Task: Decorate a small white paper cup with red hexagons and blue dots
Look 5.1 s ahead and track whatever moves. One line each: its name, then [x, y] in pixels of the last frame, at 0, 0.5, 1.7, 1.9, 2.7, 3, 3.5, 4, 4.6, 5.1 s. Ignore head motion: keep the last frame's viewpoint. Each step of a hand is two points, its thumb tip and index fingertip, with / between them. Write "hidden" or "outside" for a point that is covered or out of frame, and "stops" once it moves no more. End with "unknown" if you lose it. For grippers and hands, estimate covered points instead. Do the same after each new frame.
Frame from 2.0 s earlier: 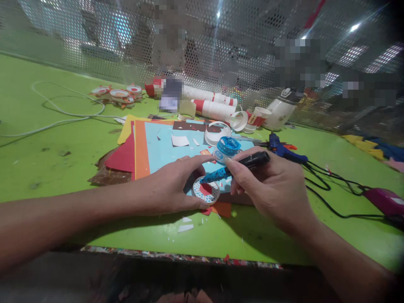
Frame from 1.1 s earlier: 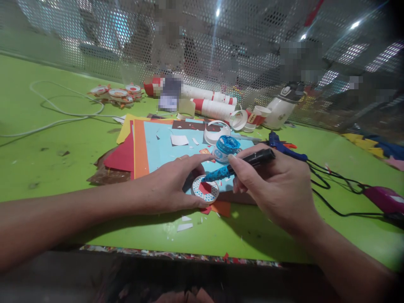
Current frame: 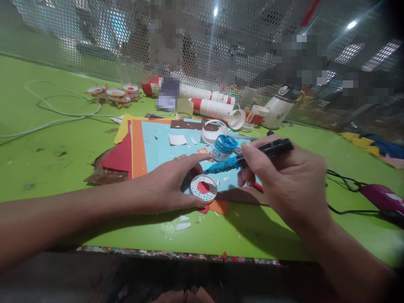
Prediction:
black marker with blue paint-covered tip: [249, 158] [237, 164] [251, 157] [251, 157] [253, 159] [251, 161] [238, 166] [235, 166] [259, 156] [252, 162]
right hand: [238, 148]/[242, 163] [228, 153]/[234, 171] [241, 144]/[246, 162] [245, 143]/[247, 159] [246, 146]/[248, 160] [242, 149]/[246, 164] [230, 156]/[235, 169] [225, 159]/[231, 170] [254, 141]/[255, 156] [242, 151]/[242, 158]

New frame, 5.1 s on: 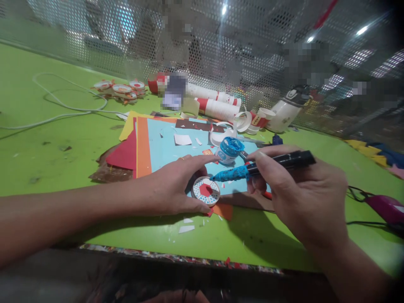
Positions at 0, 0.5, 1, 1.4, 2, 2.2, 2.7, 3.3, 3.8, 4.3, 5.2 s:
black marker with blue paint-covered tip: [262, 167] [253, 166] [247, 171] [243, 171] [242, 171] [242, 172] [239, 172] [238, 173] [247, 170] [242, 172] [239, 171]
right hand: [253, 156]/[251, 162] [247, 155]/[248, 168] [241, 162]/[241, 171] [237, 164]/[237, 169] [238, 167]/[238, 171] [236, 166]/[237, 170] [233, 167]/[234, 169] [225, 171]/[229, 172] [240, 163]/[242, 172] [233, 166]/[236, 170] [228, 166]/[234, 173]

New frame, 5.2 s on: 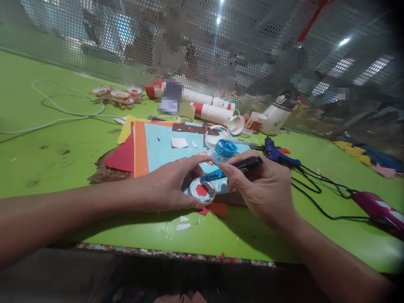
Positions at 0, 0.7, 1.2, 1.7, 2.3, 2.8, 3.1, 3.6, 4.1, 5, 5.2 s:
black marker with blue paint-covered tip: [231, 170] [239, 169] [235, 170] [234, 171] [239, 172] [239, 171] [237, 171] [236, 170] [236, 173] [257, 166] [255, 164]
right hand: [220, 166]/[226, 172] [228, 162]/[235, 174] [226, 163]/[232, 174] [222, 164]/[231, 175] [224, 168]/[236, 176] [224, 166]/[235, 177] [222, 166]/[234, 178] [224, 163]/[235, 179] [220, 165]/[238, 182] [250, 154]/[250, 167] [248, 155]/[245, 161]

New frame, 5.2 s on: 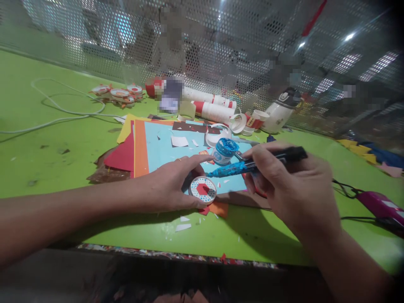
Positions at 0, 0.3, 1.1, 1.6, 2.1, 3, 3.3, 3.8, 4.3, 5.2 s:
black marker with blue paint-covered tip: [258, 163] [244, 163] [238, 165] [236, 165] [235, 165] [238, 166] [236, 166] [233, 166] stops
right hand: [251, 154]/[247, 160] [236, 160]/[235, 166] [230, 159]/[232, 167] [227, 160]/[229, 170] [226, 162]/[228, 170] [228, 160]/[231, 168] [227, 162]/[229, 169] [223, 162]/[227, 169] [220, 168]/[228, 170] [223, 163]/[226, 168]

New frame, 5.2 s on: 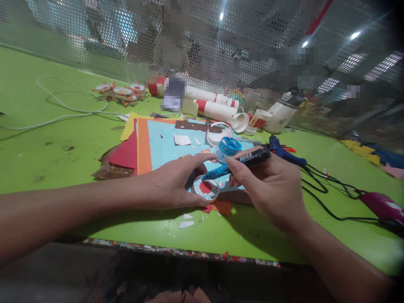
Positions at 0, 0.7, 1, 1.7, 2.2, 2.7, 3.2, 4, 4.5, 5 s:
black marker with blue paint-covered tip: [236, 165] [235, 167] [249, 162] [239, 166] [236, 167] [237, 167] [244, 164] [238, 167] [239, 167] [289, 144]
right hand: [227, 161]/[230, 166] [223, 166]/[232, 173] [238, 154]/[245, 173] [228, 160]/[236, 172] [225, 164]/[233, 175] [227, 162]/[235, 175] [231, 157]/[237, 170] [226, 162]/[237, 179] [229, 161]/[239, 172] [284, 129]/[283, 155]

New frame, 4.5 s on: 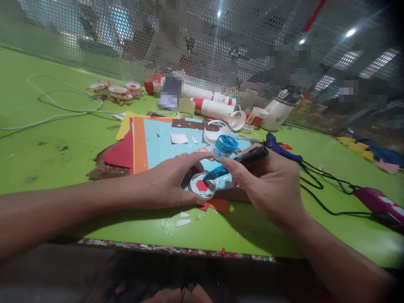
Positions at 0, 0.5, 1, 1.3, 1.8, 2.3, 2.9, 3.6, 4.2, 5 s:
small white paper cup with red hexagon and blue dots: [202, 187] [202, 187] [203, 180] [203, 176] [198, 166] [199, 158] [197, 162] [196, 169] stops
black marker with blue paint-covered tip: [235, 165] [282, 141] [272, 133] [263, 134] [253, 134] [266, 128] [268, 129] [266, 127] [247, 134] [240, 141]
left hand: [207, 198]/[215, 159] [207, 198]/[214, 156] [207, 193]/[210, 150] [206, 187]/[208, 146] [204, 174]/[205, 136] [200, 169]/[206, 128] [200, 172]/[206, 130] [202, 176]/[204, 138] [202, 178]/[204, 140] [199, 179]/[203, 142]
right hand: [225, 158]/[235, 170] [278, 126]/[278, 152] [276, 123]/[274, 126] [267, 126]/[265, 128] [258, 131]/[256, 128] [277, 120]/[276, 123] [275, 124]/[278, 122] [279, 118]/[274, 120] [250, 124]/[249, 135] [267, 124]/[263, 123]

